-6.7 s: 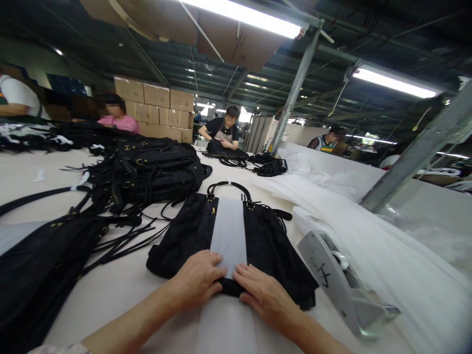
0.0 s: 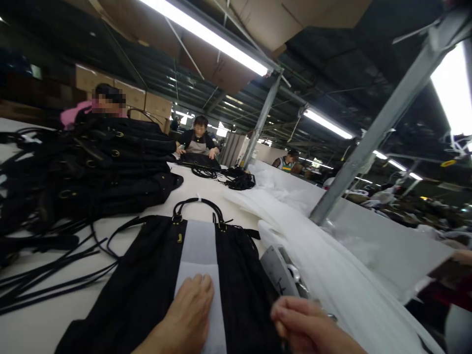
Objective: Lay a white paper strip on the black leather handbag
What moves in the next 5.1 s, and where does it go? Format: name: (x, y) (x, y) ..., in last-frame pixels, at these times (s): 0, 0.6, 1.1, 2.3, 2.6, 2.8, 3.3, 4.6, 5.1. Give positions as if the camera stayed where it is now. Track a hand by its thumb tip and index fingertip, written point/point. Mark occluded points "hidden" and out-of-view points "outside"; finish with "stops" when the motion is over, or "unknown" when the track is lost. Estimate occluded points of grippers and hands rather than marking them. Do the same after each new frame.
white paper strip: (198, 270) (197, 265) (197, 265) (199, 268) (199, 268) (201, 270) (198, 272) (198, 261) hidden
piece of clear tape: (274, 306) (210, 265) (212, 264) (211, 264) (211, 264) (211, 264) (211, 264) (211, 264) hidden
piece of clear tape: hidden hidden hidden hidden (314, 299) (329, 309) hidden (184, 268) (184, 261)
left hand: (203, 314)/(214, 286) (211, 309)/(213, 290) (209, 314)/(215, 290) (196, 305)/(204, 281) (198, 302)/(203, 281) (199, 302)/(204, 286) (199, 322)/(202, 294) (194, 303)/(198, 295) unknown
right hand: (260, 301)/(258, 309) (209, 259)/(210, 264) (212, 257)/(216, 252) (319, 288)/(323, 305) (317, 296)/(323, 304) (334, 309)/(339, 316) unknown

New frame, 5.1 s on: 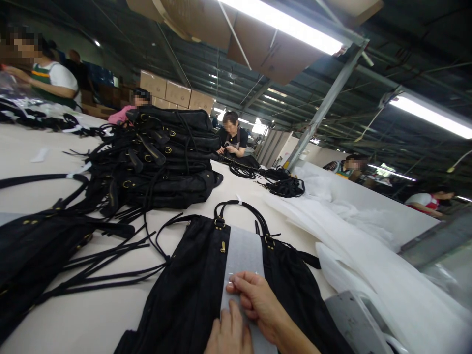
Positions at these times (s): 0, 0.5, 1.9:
right hand: (232, 277)/(234, 285) (232, 273)/(233, 280) (240, 267)/(236, 261)

